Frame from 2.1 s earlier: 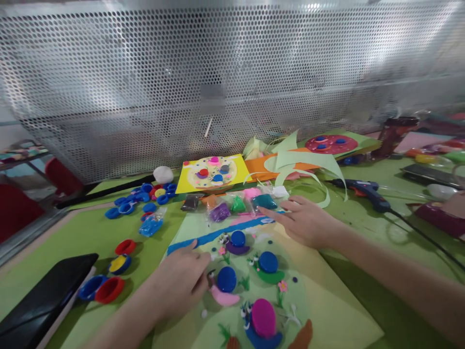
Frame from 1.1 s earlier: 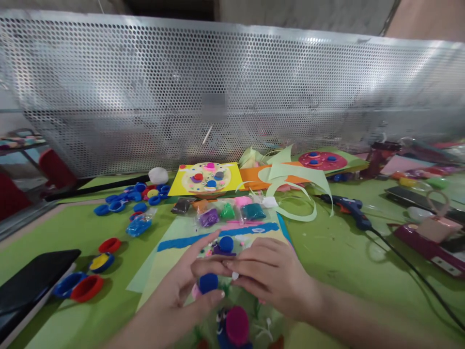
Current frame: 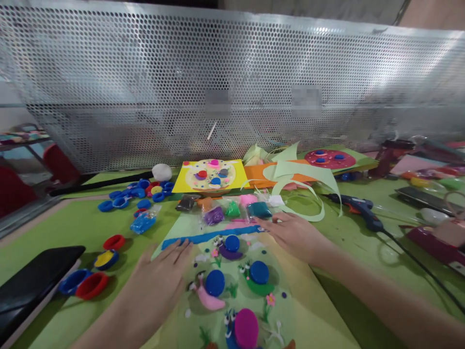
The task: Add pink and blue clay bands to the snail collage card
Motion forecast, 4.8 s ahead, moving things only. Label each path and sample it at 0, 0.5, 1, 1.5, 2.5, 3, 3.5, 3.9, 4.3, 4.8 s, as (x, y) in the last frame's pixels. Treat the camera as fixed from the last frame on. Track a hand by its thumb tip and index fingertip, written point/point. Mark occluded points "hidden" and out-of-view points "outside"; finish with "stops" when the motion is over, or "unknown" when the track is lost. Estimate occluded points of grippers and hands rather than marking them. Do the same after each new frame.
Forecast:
left hand: (173, 272)/(194, 248) (159, 286)/(184, 254) (157, 285)/(184, 255) (158, 285)/(183, 256) (161, 280)/(182, 253) stops
right hand: (276, 229)/(255, 219) (280, 229)/(259, 218) (277, 231)/(256, 217) (276, 233)/(253, 216) (286, 226)/(264, 210) (283, 230)/(262, 218) (287, 229)/(266, 214) stops

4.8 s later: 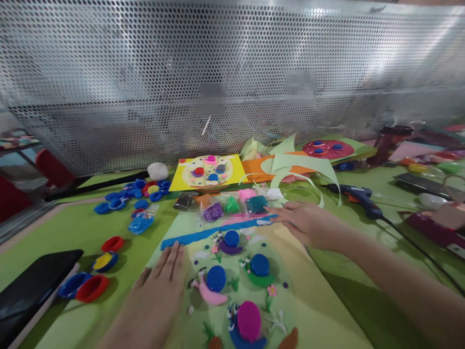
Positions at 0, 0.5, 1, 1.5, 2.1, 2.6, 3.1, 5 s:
right hand: (285, 221)/(266, 210) (283, 223)/(262, 211) (283, 222)/(262, 209) (281, 222)/(258, 209) (278, 223)/(257, 209) (280, 221)/(259, 206) (276, 224)/(257, 206) (278, 225)/(262, 219)

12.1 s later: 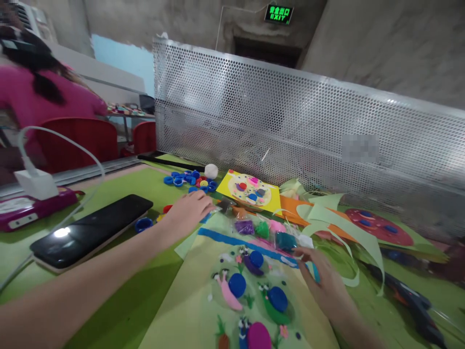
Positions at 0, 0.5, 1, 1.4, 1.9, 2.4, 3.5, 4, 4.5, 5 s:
bag of blue clay: (206, 217) (200, 210) stops
bag of white clay: (304, 241) (304, 241) (303, 247) (304, 253) (214, 273) (238, 268) (234, 275) (235, 280) (229, 286) (209, 214)
left hand: (213, 207)/(209, 208) (215, 209)/(212, 191) (223, 226)/(224, 215) (228, 232)/(229, 223) (254, 309)/(253, 225) (251, 288)/(256, 241) (246, 300)/(245, 220) (241, 304)/(241, 220) unknown
right hand: (300, 259)/(294, 253) (306, 250)/(299, 236) (302, 247)/(305, 244) (308, 248)/(308, 241) (247, 264)/(241, 255) (247, 262)/(244, 255) (246, 282)/(248, 242) (244, 286)/(236, 247) (246, 284)/(224, 256) (262, 245)/(259, 222)

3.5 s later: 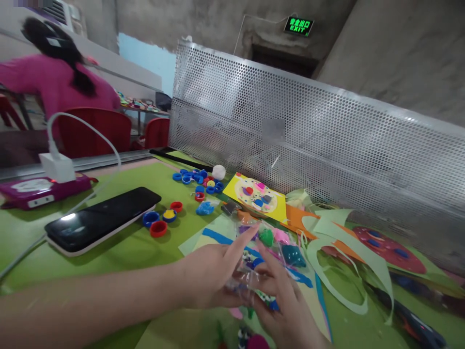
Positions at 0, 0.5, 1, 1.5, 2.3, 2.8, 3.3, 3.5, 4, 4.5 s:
bag of white clay: (244, 281) (242, 286) (240, 292) (217, 215) (190, 217) (173, 218) stops
right hand: (250, 289)/(256, 248) (247, 293)/(242, 252) (251, 291)/(232, 260) (270, 253)/(267, 229) (243, 250)/(240, 254) (230, 241)/(217, 223) (231, 244)/(220, 229) (233, 244)/(222, 229) (233, 244)/(221, 233) (237, 244)/(225, 236)

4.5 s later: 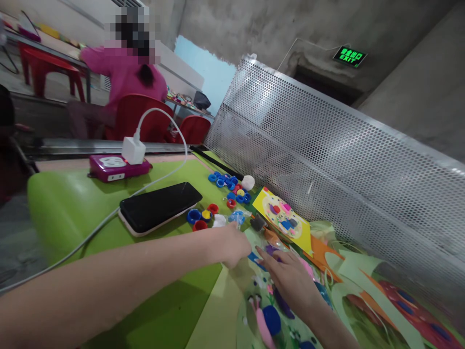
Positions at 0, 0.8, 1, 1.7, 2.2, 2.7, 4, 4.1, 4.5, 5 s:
left hand: (228, 257)/(233, 261) (229, 258)/(236, 260) (229, 257)/(236, 260) (229, 258)/(235, 261) (230, 260)/(236, 260) (229, 260)/(236, 261) (229, 259)/(235, 263) (229, 260)/(235, 263) (230, 256)/(238, 259) (239, 253)/(258, 261)
right hand: (269, 263)/(256, 251) (269, 269)/(259, 249) (270, 268)/(260, 247) (272, 268)/(258, 246) (266, 265)/(256, 243) (267, 262)/(259, 240) (265, 262)/(257, 241) (265, 263)/(256, 242) (307, 275)/(298, 248) (336, 326)/(320, 294)

